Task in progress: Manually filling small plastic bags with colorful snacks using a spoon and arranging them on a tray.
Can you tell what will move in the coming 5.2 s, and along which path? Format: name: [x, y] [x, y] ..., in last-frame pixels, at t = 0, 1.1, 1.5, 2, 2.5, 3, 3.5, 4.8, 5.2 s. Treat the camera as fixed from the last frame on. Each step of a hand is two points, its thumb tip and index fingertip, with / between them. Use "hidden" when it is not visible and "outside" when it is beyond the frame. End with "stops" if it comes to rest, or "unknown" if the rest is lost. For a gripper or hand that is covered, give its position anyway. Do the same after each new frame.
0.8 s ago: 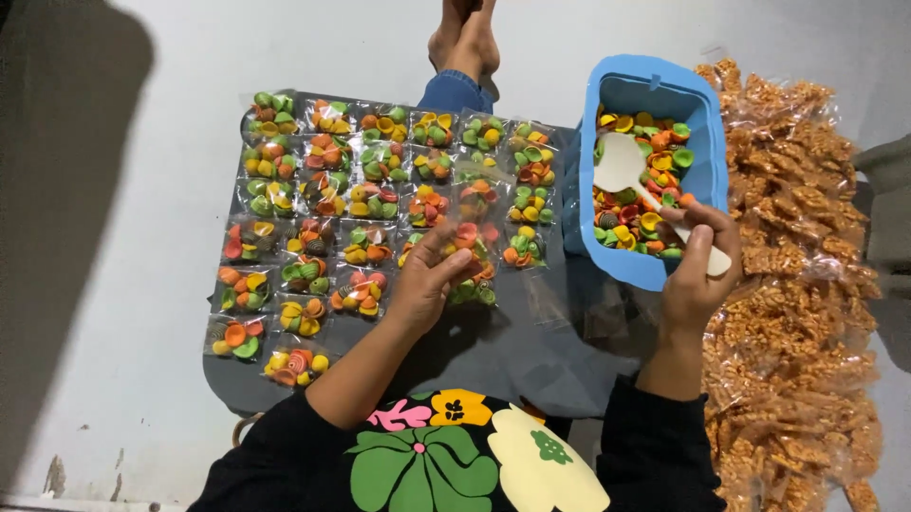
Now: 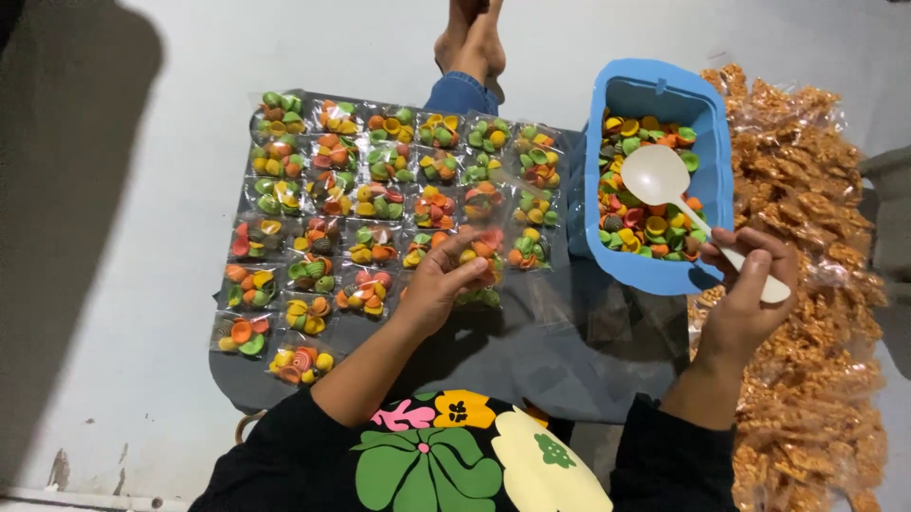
white plastic spoon: [686, 210] [683, 216] [684, 222] [657, 226] [652, 213] [651, 227] [651, 215] stops
small clear bag of colorful snacks: [483, 247] [471, 234] [474, 239] [482, 246] [464, 227] [470, 227] [493, 260] [473, 232] [470, 232]
left hand: [480, 264]/[485, 237] [466, 252]/[465, 219] [471, 268]/[471, 230] [476, 265]/[480, 235] [454, 256]/[458, 219] [459, 257]/[459, 226] [488, 273]/[488, 249] [467, 252]/[464, 228] [467, 254]/[457, 226]
right hand: [761, 253]/[748, 233] [772, 260]/[751, 242] [778, 270]/[758, 252] [777, 281]/[751, 257] [735, 314]/[732, 287] [698, 280]/[714, 254] [507, 294]/[540, 234] [500, 280]/[563, 235] [512, 281]/[515, 276]

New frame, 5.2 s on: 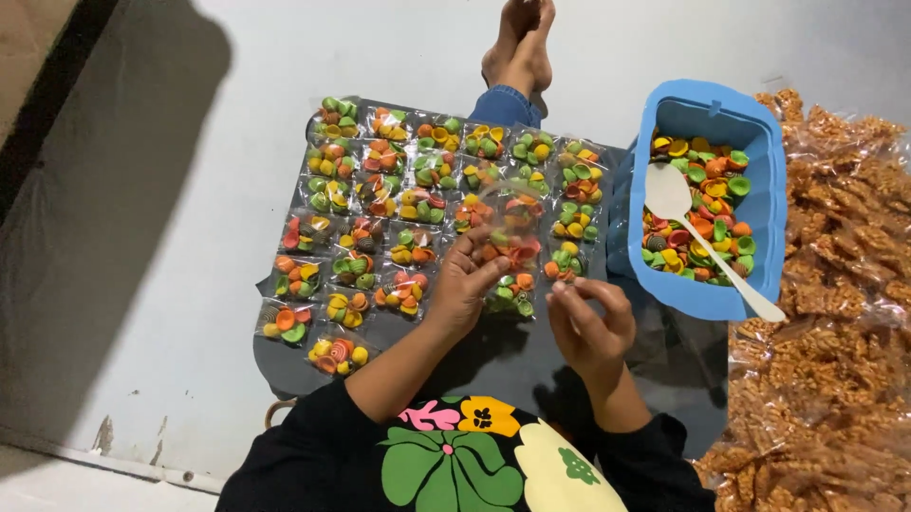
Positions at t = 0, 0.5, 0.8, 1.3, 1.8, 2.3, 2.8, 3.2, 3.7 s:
small clear bag of colorful snacks: [510, 239] [511, 241] [515, 242] [531, 259] [527, 270] [534, 280] [527, 290] [531, 291] [524, 267]
left hand: [505, 260]/[497, 232] [506, 262]/[500, 236] [510, 265]/[504, 236] [531, 278]/[527, 244] [534, 276]/[535, 265] [527, 273]/[533, 262] [509, 264]/[521, 254] [500, 279]/[530, 263] [527, 274]/[522, 249]
right hand: [550, 290]/[555, 285] [553, 301]/[565, 297] [559, 293]/[569, 277] [524, 280]/[548, 235] [543, 275]/[542, 270] [543, 273]/[548, 274] [555, 272]/[551, 259] [551, 278]/[550, 268] [556, 269]/[548, 244]

